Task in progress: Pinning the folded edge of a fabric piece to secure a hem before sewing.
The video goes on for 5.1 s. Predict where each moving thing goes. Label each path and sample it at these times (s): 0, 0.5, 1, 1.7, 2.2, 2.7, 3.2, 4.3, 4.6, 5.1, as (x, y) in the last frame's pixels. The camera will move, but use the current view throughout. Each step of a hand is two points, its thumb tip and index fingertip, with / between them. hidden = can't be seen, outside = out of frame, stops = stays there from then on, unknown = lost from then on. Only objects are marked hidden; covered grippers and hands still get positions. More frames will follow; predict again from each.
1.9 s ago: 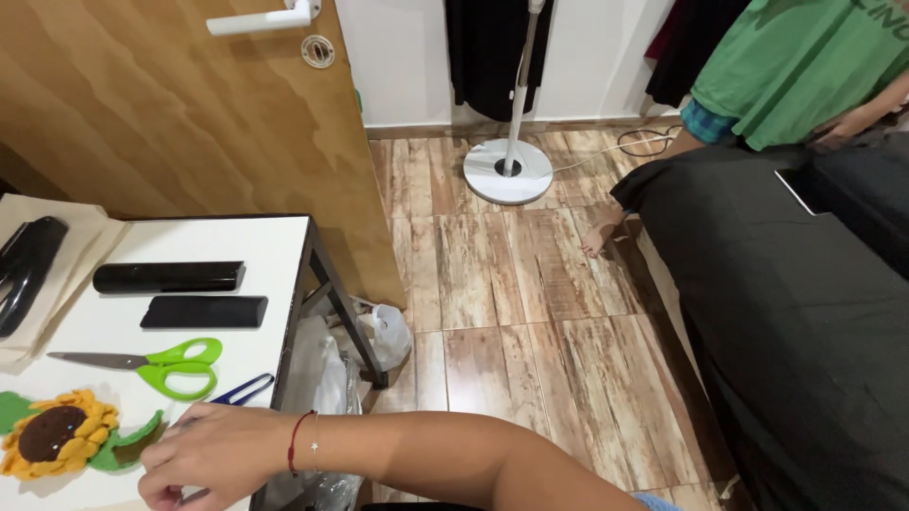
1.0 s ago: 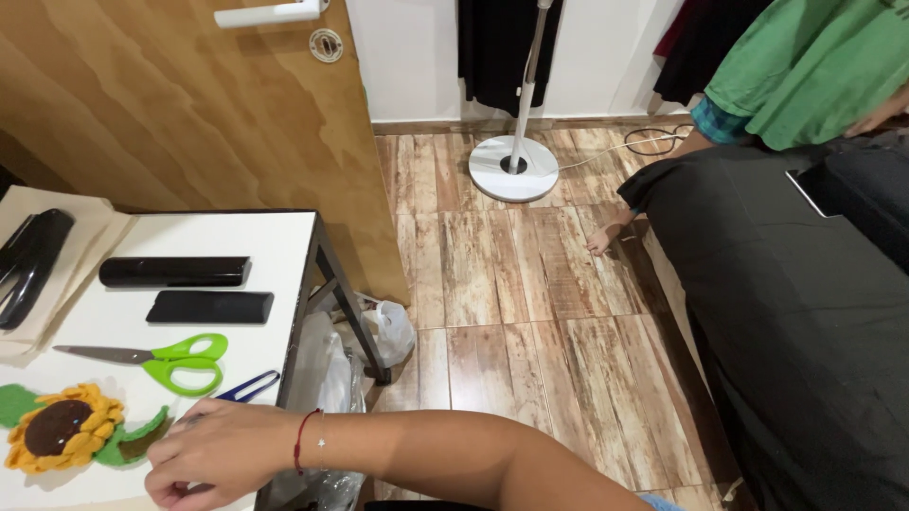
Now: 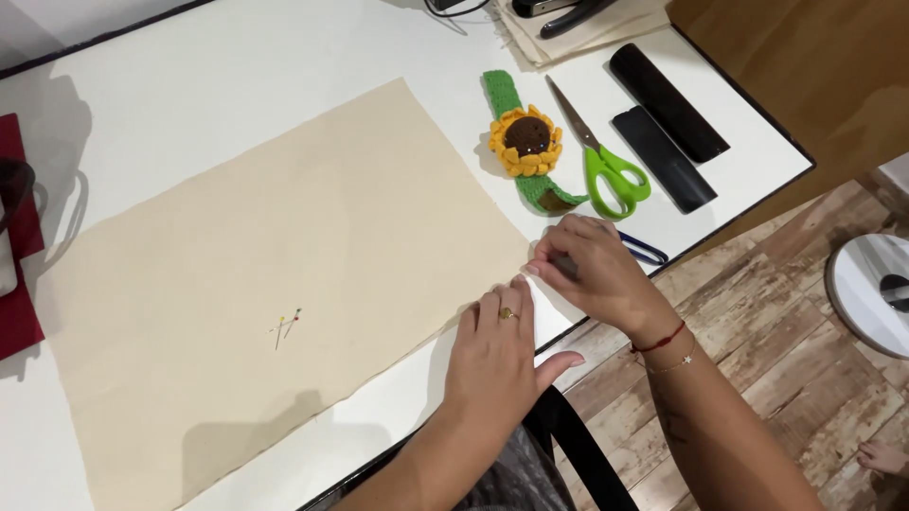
beige fabric piece: (284, 284) (280, 296) (285, 302) (229, 321) (200, 332) (212, 328) (215, 326) (225, 318) (229, 319) (249, 308)
left hand: (583, 355)/(514, 278) (583, 349)/(521, 271) (585, 352)/(525, 275) outside outside outside outside outside outside outside/(170, 500)
right hand: (532, 266)/(545, 266) (541, 258)/(549, 259) (548, 282)/(529, 270) outside/(221, 507) outside outside outside/(172, 509) outside/(187, 498) (196, 490)/(205, 487) (223, 481)/(229, 474)

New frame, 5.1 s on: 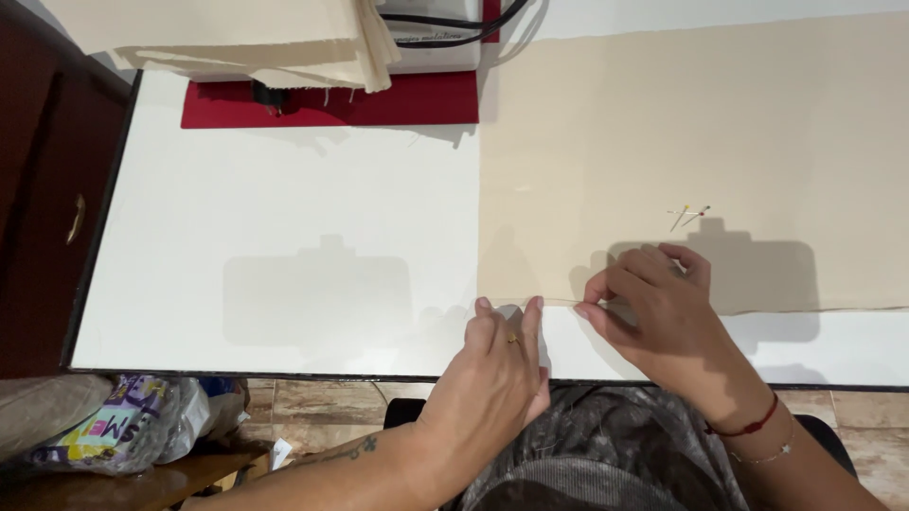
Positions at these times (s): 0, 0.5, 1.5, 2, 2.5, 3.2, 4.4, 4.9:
beige fabric piece: (703, 168) (711, 162) (708, 167) (694, 168) (692, 168) (681, 169) (676, 169) (695, 165)
left hand: (544, 370)/(538, 295) (544, 373)/(570, 296) (545, 363)/(567, 291) (507, 364)/(563, 299) (510, 358)/(564, 298) (491, 374)/(521, 294) (542, 380)/(503, 300) (545, 376)/(507, 298)
right hand: (582, 306)/(593, 303) (593, 296)/(616, 297) (701, 212)/(697, 210) (728, 210)/(728, 223) (643, 272)/(626, 253) (572, 305)/(566, 302) (580, 295)/(545, 288) (583, 297)/(560, 292)

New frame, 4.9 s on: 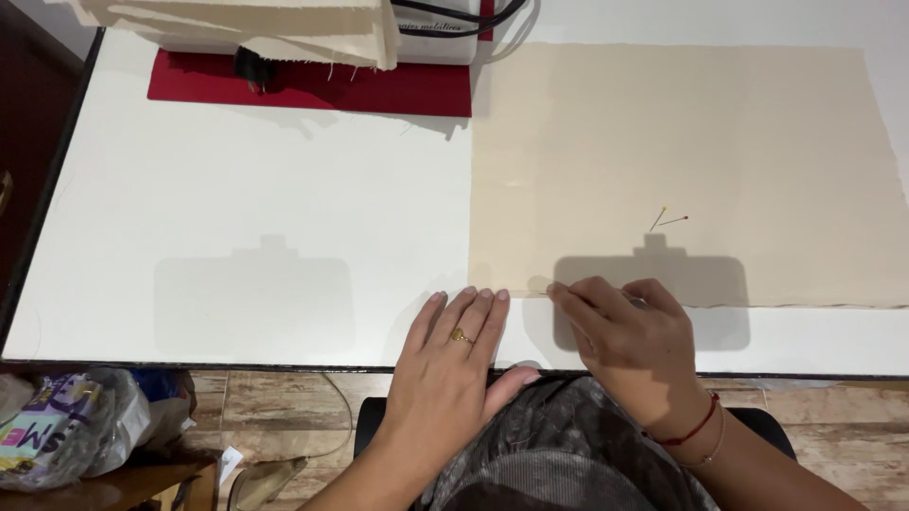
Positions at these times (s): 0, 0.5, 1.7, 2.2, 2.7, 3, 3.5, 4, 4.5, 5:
beige fabric piece: (685, 170) (692, 172) (687, 183) (679, 194) (688, 194) (681, 187) stops
left hand: (539, 369)/(503, 292) (539, 364)/(505, 293) (515, 294)/(526, 291) (516, 314)/(515, 296) (471, 318)/(480, 305) (473, 319)/(478, 307) (550, 391)/(533, 332) (613, 401)/(570, 309) (626, 402)/(586, 303) (636, 403)/(597, 308)
right hand: (577, 292)/(555, 287) (564, 287)/(548, 279) (564, 284)/(548, 281) (542, 286)/(539, 279) (552, 310)/(541, 293) (553, 317)/(535, 294) (588, 326)/(594, 302) (607, 303)/(609, 301) (607, 307)/(627, 307) (630, 306)/(648, 309)

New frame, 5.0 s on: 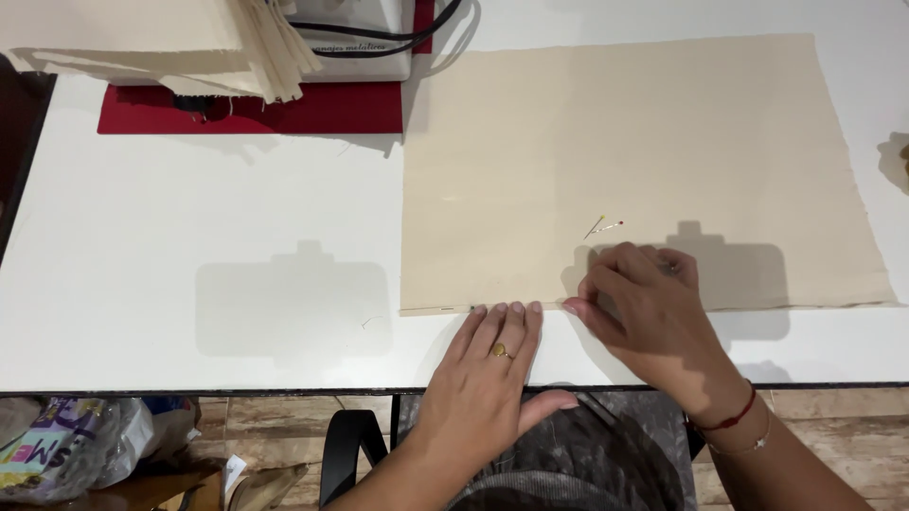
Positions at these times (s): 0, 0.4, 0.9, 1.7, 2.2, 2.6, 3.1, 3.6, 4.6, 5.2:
red-headed sewing pin: (608, 227) (608, 227) (608, 227) (608, 227) (608, 227) (608, 227) (608, 227) (652, 221) (704, 289) (695, 286)
left hand: (578, 399)/(538, 306) (598, 404)/(555, 305) (615, 402)/(575, 302) (654, 385)/(626, 298) (691, 407)/(649, 294) (720, 396)/(666, 296) (720, 396)/(686, 295) (715, 384)/(681, 294) (712, 382)/(671, 289) (697, 372)/(657, 290)
right hand: (575, 303)/(593, 306) (614, 308)/(616, 304) (639, 308)/(642, 303) (671, 297)/(688, 302) (699, 298)/(706, 302) (712, 304)/(718, 304) (684, 250)/(669, 251) (661, 218)/(663, 225) (724, 311)/(701, 286) (731, 301)/(688, 285)

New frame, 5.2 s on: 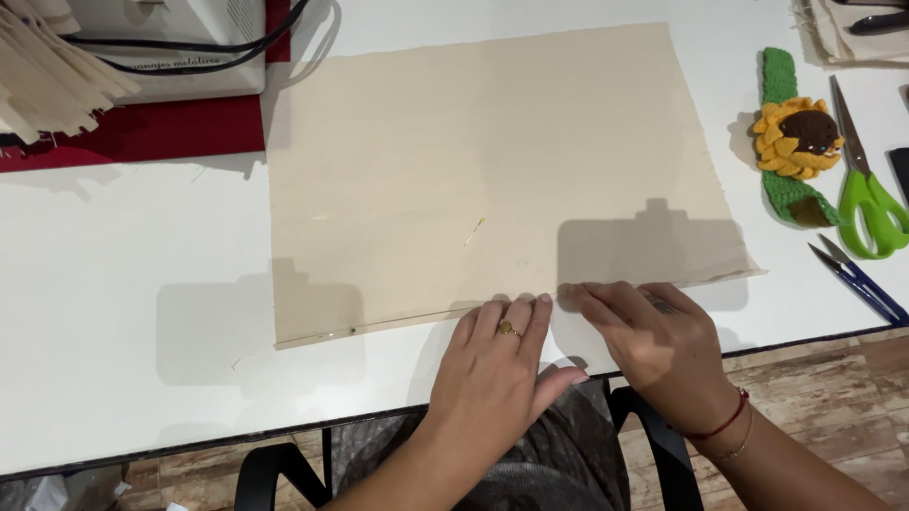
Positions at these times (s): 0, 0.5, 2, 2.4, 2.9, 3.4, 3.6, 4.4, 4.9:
beige fabric piece: (497, 185) (497, 184) (492, 185) (487, 186) (481, 188) (452, 196) (453, 197) (459, 198) (463, 200)
red-headed sewing pin: (562, 295) (559, 296) (545, 298) (552, 303) (494, 329) stops
left hand: (586, 373)/(544, 295) (573, 366)/(536, 297) (573, 370)/(538, 297) (560, 366)/(529, 324) (405, 330)/(367, 268) (557, 408)/(542, 347) (570, 396)/(555, 343) (597, 411)/(554, 324) (598, 402)/(572, 321)
right hand: (605, 301)/(566, 289) (586, 292)/(571, 289) (562, 299)/(558, 287) (581, 323)/(566, 300) (587, 335)/(574, 294) (572, 337)/(571, 327) (564, 333)/(569, 320) (578, 325)/(586, 318) (593, 326)/(606, 315)

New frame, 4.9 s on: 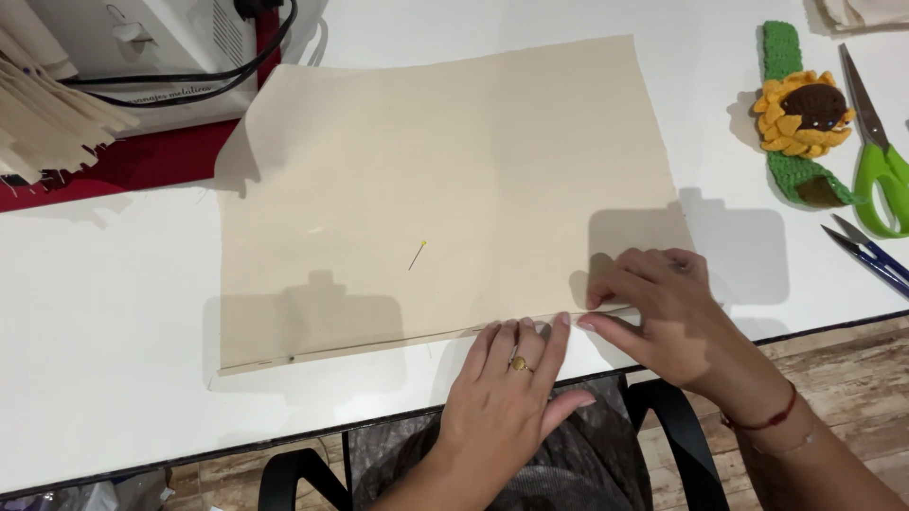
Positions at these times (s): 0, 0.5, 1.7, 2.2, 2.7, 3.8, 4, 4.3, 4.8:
yellow-headed sewing pin: (416, 255) (416, 255) (416, 255) (416, 255) (416, 253) (682, 297) (672, 300) (665, 301) (660, 303)
left hand: (594, 398)/(562, 317) (618, 398)/(587, 311) (679, 393)/(653, 303) (694, 387)/(678, 292) (627, 353)/(669, 325) (640, 359)/(669, 294) (625, 363)/(654, 304) (624, 361)/(650, 307) (638, 362)/(653, 319)
right hand: (586, 321)/(599, 309) (613, 316)/(630, 305) (696, 302)/(704, 294) (710, 288)/(718, 292) (429, 253)/(421, 244) (720, 301)/(695, 294) (703, 299)/(682, 292) (700, 297)/(679, 291) (693, 295)/(669, 301)

